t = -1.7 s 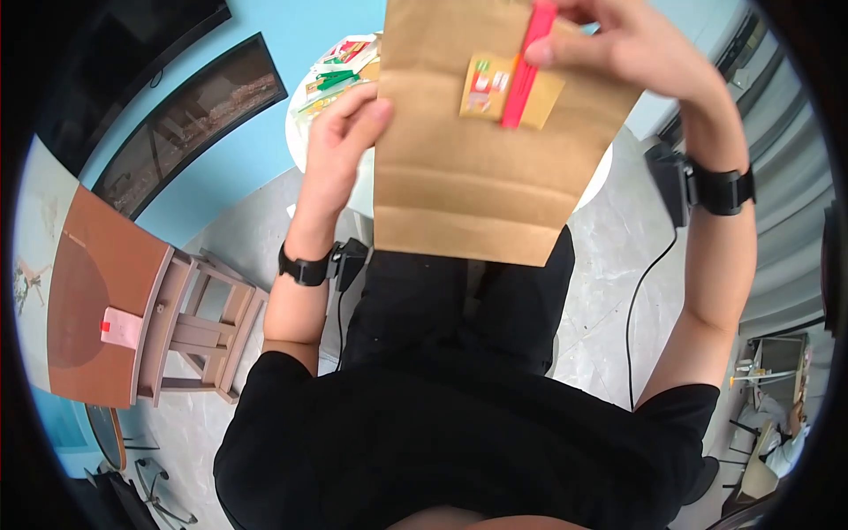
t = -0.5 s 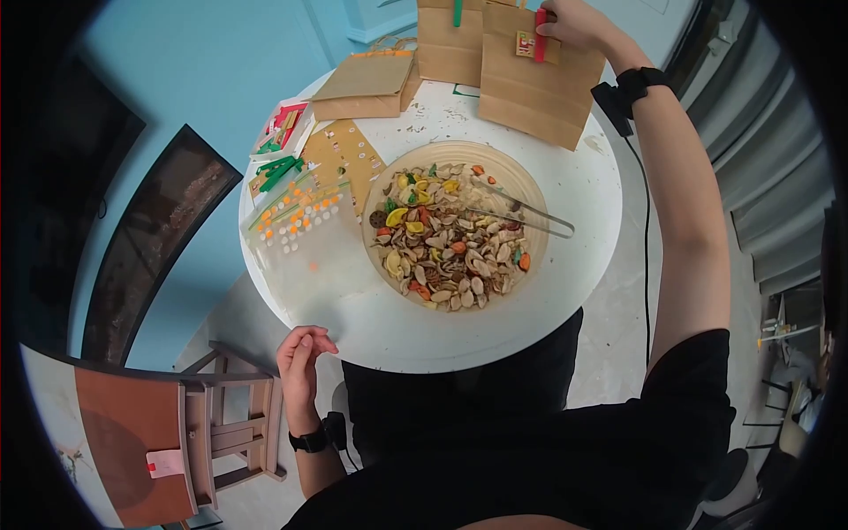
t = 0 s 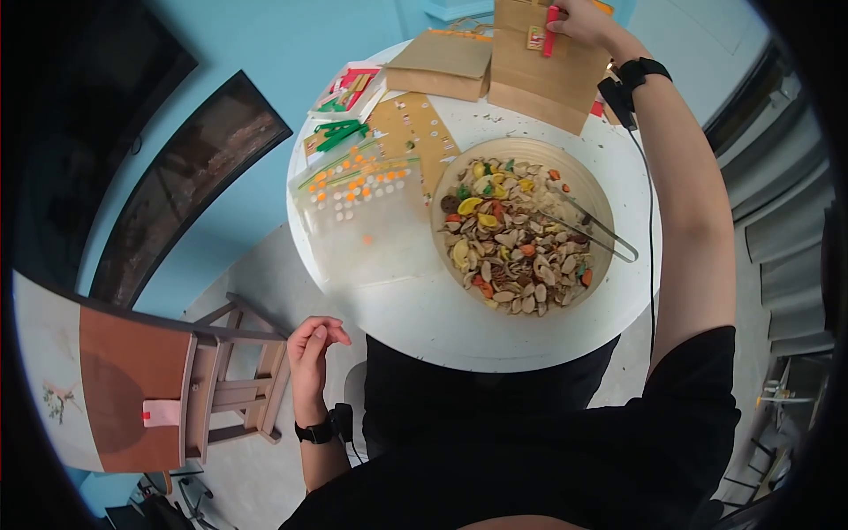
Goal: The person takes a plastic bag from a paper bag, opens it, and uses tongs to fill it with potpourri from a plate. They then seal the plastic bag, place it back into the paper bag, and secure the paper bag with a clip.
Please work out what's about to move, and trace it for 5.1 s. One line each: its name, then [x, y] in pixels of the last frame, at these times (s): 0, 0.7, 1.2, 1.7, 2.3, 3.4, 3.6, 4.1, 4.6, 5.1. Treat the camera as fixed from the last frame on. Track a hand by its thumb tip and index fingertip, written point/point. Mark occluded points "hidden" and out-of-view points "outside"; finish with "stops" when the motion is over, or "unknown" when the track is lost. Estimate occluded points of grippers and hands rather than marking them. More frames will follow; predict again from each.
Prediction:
brown paper bag with red clip: [546, 64] [549, 113] stops
clear zip bag with orange dots: [367, 223] [366, 229] [374, 232] [389, 448] [426, 493] [434, 479] [438, 484] [511, 470] [578, 380] [657, 369]
left hand: [322, 327]/[338, 323] [340, 246]/[325, 247] [337, 250]/[332, 250] [319, 436]/[320, 429] [401, 491]/[404, 475] [499, 444]/[501, 420] [499, 444]/[499, 427] [456, 454]/[457, 440] [515, 431]/[550, 432] [600, 415]/[630, 406]
right hand: [554, 25]/[556, 14] [515, 364]/[505, 342] [492, 404]/[486, 394] [495, 392]/[484, 377] [470, 450]/[459, 420] [505, 450]/[514, 421] [504, 451]/[512, 430] [574, 437]/[583, 433] [660, 449]/[685, 429] [712, 394]/[708, 407]

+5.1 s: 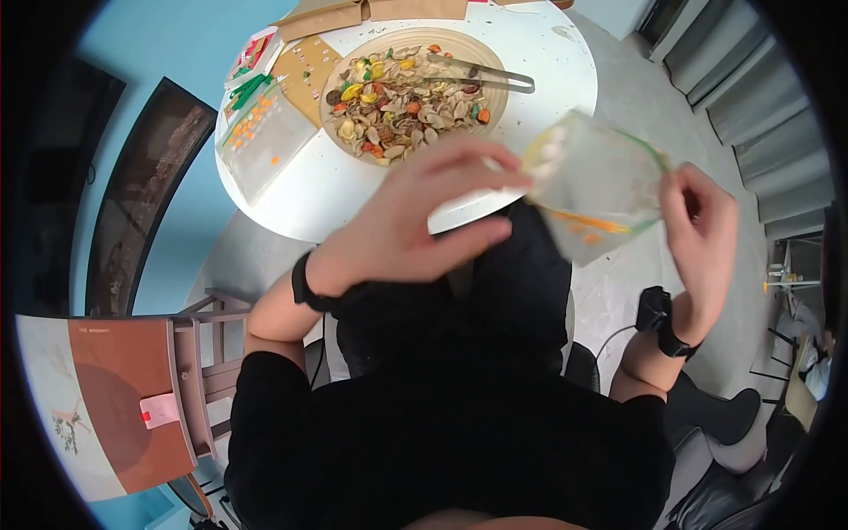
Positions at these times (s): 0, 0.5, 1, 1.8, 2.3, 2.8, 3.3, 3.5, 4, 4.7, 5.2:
clear zip bag with orange dots: [592, 185] [652, 175] [604, 123] [506, 47] [493, 52] [480, 60] [454, 66] [436, 66] [456, 53] [497, 53] [470, 61]
metal tongs: [485, 76] [452, 75] [383, 98] [306, 110] [339, 101] [313, 120] [345, 79] [394, 89] [402, 96] [348, 98] [357, 91]
left hand: [494, 211]/[521, 181] [510, 99]/[509, 86] [359, 103]/[347, 87] [284, 129]/[277, 133] [319, 104]/[304, 101] [296, 123]/[285, 124] [324, 89]/[314, 88] [368, 96]/[358, 88] [377, 105]/[366, 87] [336, 104]/[323, 104] [341, 98]/[331, 99]
right hand: [668, 179]/[674, 203] [681, 180]/[690, 206] [633, 119]/[647, 140] [525, 29]/[542, 37] [506, 36]/[528, 45] [486, 44]/[508, 54] [458, 51]/[475, 62] [446, 53]/[462, 62] [491, 15]/[507, 23] [512, 39]/[529, 50] [475, 42]/[490, 51]

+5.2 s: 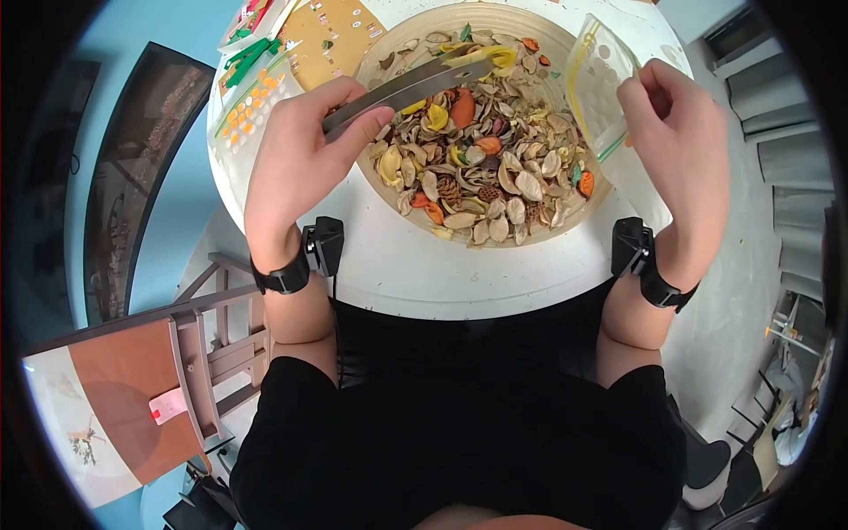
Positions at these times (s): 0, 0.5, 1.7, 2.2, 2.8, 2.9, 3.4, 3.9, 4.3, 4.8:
clear zip bag with orange dots: [610, 109] [579, 111] [631, 89] [600, 86] [634, 97] [634, 97] [659, 113] [673, 123] [673, 128] [660, 115]
metal tongs: [408, 89] [471, 107] [429, 109] [470, 73] [364, 214] [384, 184] [445, 226] [521, 177] [414, 219] [401, 86]
left hand: [387, 117]/[368, 110] [448, 136]/[429, 112] [404, 129]/[386, 117] [429, 108]/[409, 87] [343, 248]/[324, 226] [364, 217]/[342, 194] [431, 246]/[416, 212] [500, 205]/[488, 169] [391, 247]/[380, 216] [384, 127]/[355, 122]
right hand: [632, 88]/[639, 102] [612, 88]/[621, 104] [663, 66]/[675, 94] [623, 59]/[642, 86] [669, 68]/[678, 93] [669, 71]/[679, 95] [704, 88]/[707, 121] [718, 100]/[720, 130] [721, 105]/[722, 133] [708, 98]/[712, 120]

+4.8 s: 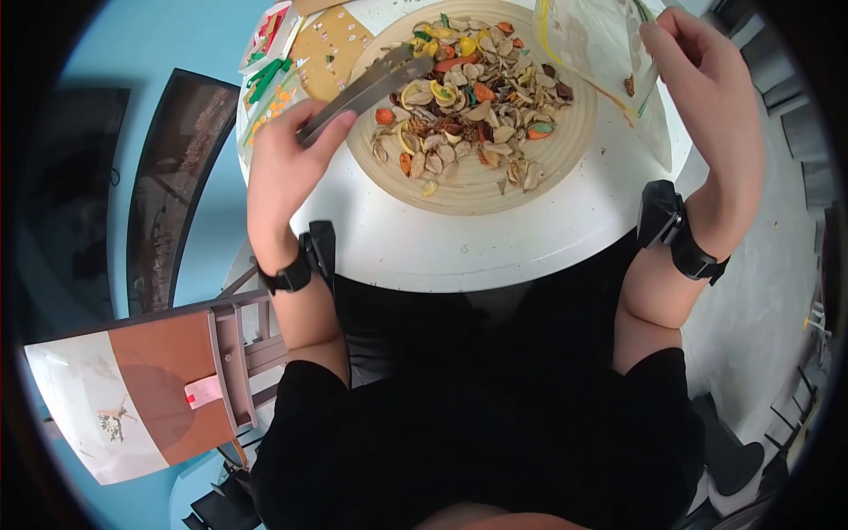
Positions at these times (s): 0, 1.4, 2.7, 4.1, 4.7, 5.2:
clear zip bag with orange dots: [610, 66] [580, 46] [556, 53] [575, 48] stops
metal tongs: [367, 90] [418, 49] [459, 46] [428, 46] [408, 62] [420, 74]
left hand: [355, 125]/[337, 124] [396, 75]/[384, 68] [424, 72]/[412, 69] [401, 72]/[393, 66] [386, 82]/[369, 80] [402, 90]/[384, 86]
right hand: [654, 35]/[669, 58] [615, 9]/[634, 33] [569, 21]/[590, 42] [604, 17]/[625, 42] [610, 20]/[632, 44] [612, 22]/[633, 48]

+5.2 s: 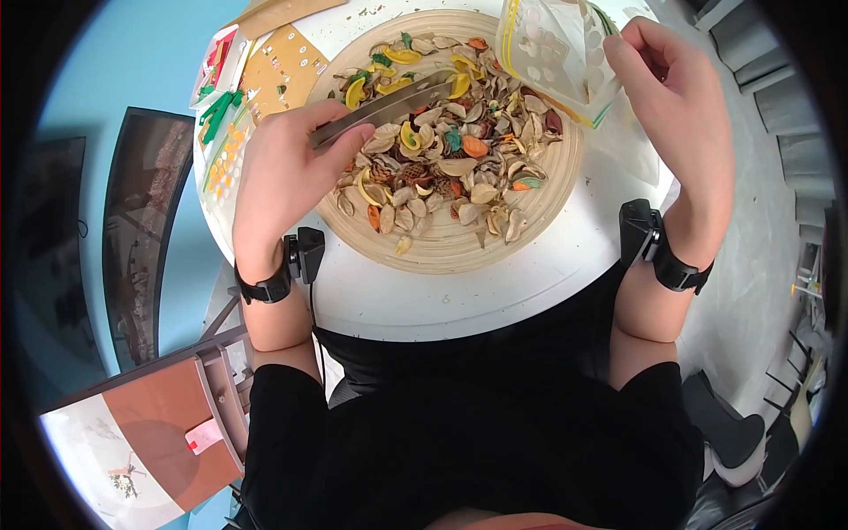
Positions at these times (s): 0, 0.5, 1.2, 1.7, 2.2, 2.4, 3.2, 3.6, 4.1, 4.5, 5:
clear zip bag with orange dots: [572, 73] [562, 75] [579, 75] [562, 73] [579, 66] [591, 63] [571, 69] [569, 62] [576, 58] [574, 61] [538, 77]
metal tongs: [384, 109] [409, 75] [408, 108] [394, 69] [392, 72] [422, 105] [390, 80] [397, 86] [335, 102] [346, 114] [402, 88]
left hand: [364, 132]/[344, 127] [381, 116]/[367, 106] [390, 134]/[370, 123] [367, 112]/[355, 102] [377, 114]/[360, 107] [400, 130]/[380, 119] [364, 123]/[354, 118] [372, 123]/[358, 116] [316, 126]/[303, 126] [327, 136]/[310, 131] [376, 122]/[361, 112]
right hand: [611, 42]/[632, 70] [600, 36]/[614, 64] [618, 31]/[627, 57] [599, 35]/[613, 59] [627, 24]/[639, 54] [643, 25]/[653, 54] [608, 26]/[621, 53] [609, 23]/[626, 53] [625, 26]/[640, 57] [618, 27]/[634, 57] [562, 35]/[587, 64]

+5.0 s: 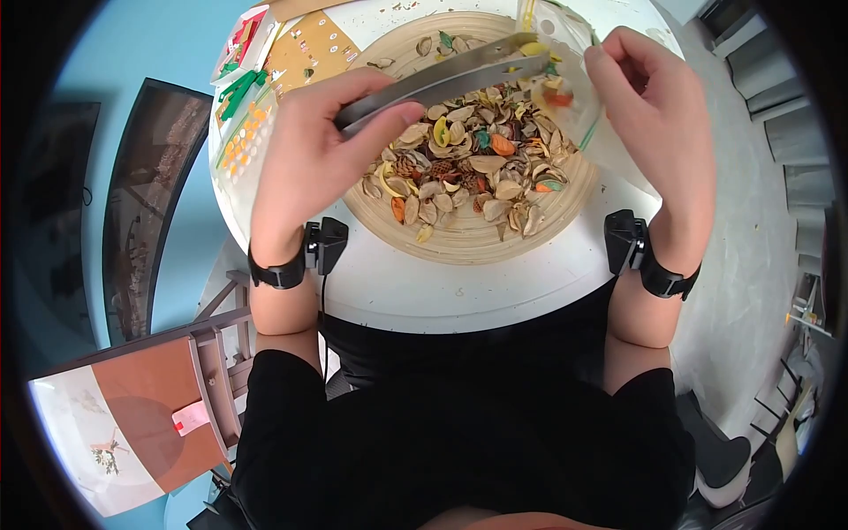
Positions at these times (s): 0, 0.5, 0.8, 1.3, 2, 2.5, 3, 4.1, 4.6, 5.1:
clear zip bag with orange dots: [567, 87] [593, 81] [600, 83] [598, 87] [587, 85] [598, 88] [596, 89] [636, 86] [617, 91] [609, 92]
metal tongs: [441, 82] [390, 48] [399, 73] [405, 97] [436, 81] [392, 85] [400, 98] [463, 128] [442, 134] [438, 125]
left hand: [413, 111]/[398, 100] [374, 79]/[361, 79] [385, 95]/[363, 94] [384, 120]/[366, 114] [408, 114]/[399, 108] [376, 107]/[354, 109] [381, 117]/[360, 114] [433, 154]/[416, 127] [417, 153]/[401, 132] [406, 147]/[394, 133]
right hand: [593, 52]/[613, 80] [637, 47]/[646, 74] [648, 53]/[658, 80] [646, 56]/[655, 82] [618, 57]/[635, 83] [639, 55]/[647, 80] [634, 56]/[643, 80] [692, 55]/[689, 78] [668, 55]/[676, 91] [658, 53]/[667, 93]

